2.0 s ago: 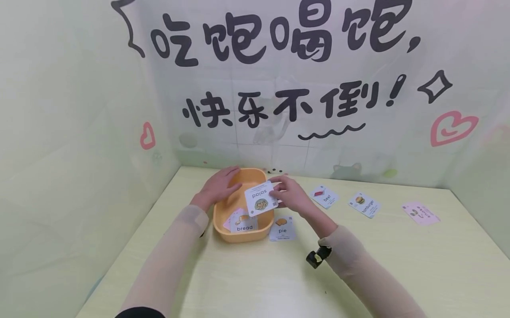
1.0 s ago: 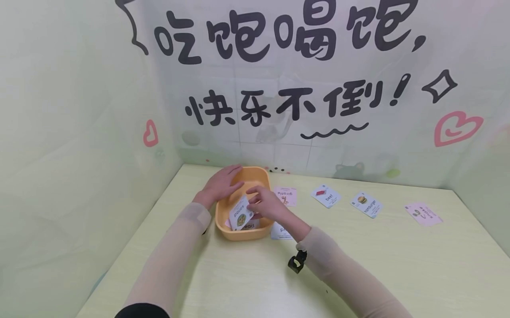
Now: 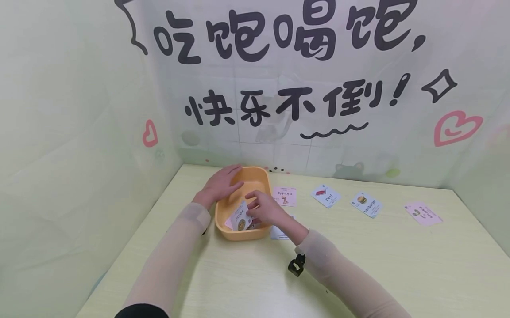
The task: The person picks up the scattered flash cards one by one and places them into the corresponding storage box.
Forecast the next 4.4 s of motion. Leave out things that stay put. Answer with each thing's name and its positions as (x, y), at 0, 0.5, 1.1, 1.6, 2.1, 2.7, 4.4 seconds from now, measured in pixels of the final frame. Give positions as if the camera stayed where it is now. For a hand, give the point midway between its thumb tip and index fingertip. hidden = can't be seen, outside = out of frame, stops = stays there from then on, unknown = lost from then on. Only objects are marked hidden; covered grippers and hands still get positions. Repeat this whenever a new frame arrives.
right hand: (239, 205) (246, 203) (255, 200) (268, 201) (276, 205) (277, 214) (286, 227)

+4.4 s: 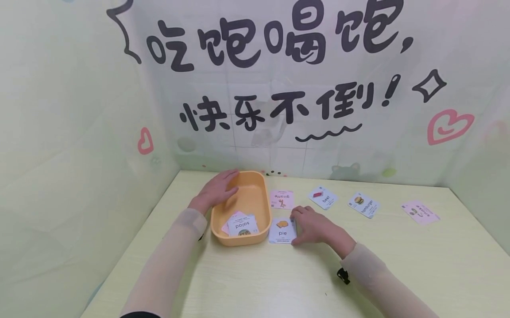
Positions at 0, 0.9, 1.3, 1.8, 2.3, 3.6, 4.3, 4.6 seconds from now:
light blue pie flash card: (282, 231) (286, 215) (286, 205) (272, 202) (251, 214) (247, 227) stops
right hand: (283, 230) (289, 217) (289, 208) (275, 205) (255, 214) (335, 182) (402, 180) (421, 187)

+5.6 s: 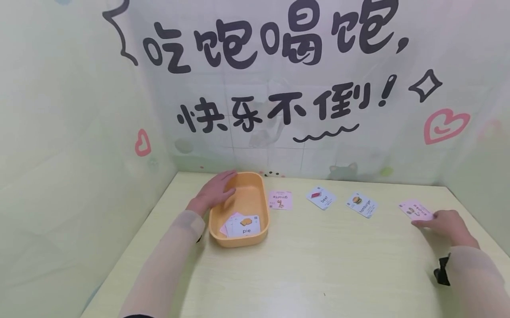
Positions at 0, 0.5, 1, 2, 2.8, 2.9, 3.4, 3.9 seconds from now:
pink snake flash card: (416, 211) (414, 211) (405, 200) (326, 191) (256, 216) (254, 218) (244, 227) (244, 227)
right hand: (416, 221) (417, 222) (407, 209) (330, 196) (261, 217) (258, 219) (255, 219) (264, 212)

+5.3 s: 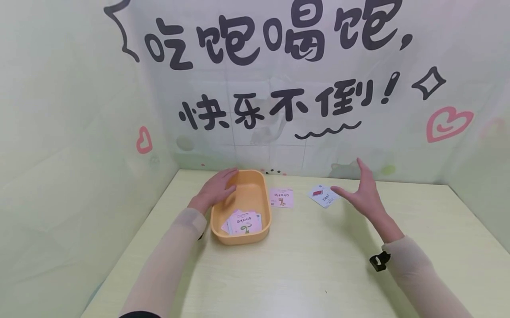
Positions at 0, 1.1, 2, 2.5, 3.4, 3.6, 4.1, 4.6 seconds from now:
right hand: (339, 173) (364, 183) (360, 208) (360, 210) (362, 207) (360, 207) (362, 206) (363, 210)

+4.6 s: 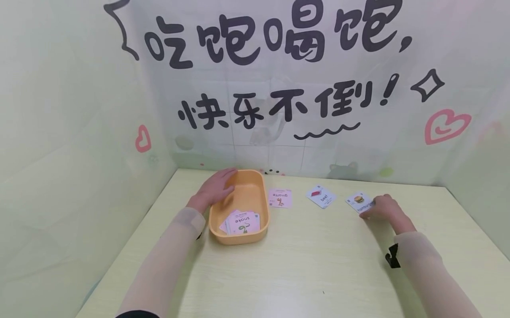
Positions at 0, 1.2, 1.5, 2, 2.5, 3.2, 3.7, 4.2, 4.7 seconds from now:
light blue hamburger flash card: (360, 203) (360, 203) (355, 201) (342, 192) (319, 187) (271, 195) (248, 213) (246, 220) (245, 223)
right hand: (361, 211) (359, 209) (355, 206) (340, 198) (317, 191) (270, 200) (248, 216) (245, 222) (245, 223)

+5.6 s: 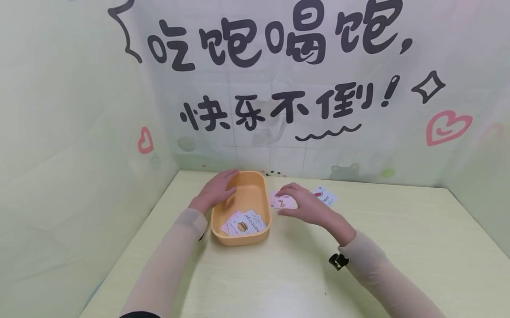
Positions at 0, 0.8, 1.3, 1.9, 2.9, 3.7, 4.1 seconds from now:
light blue beef flash card: (325, 196) (325, 196) (325, 196) (319, 198) (316, 195) (279, 194) (255, 203)
right hand: (271, 203) (303, 190) (313, 192) (315, 200) (314, 188) (278, 186) (254, 194)

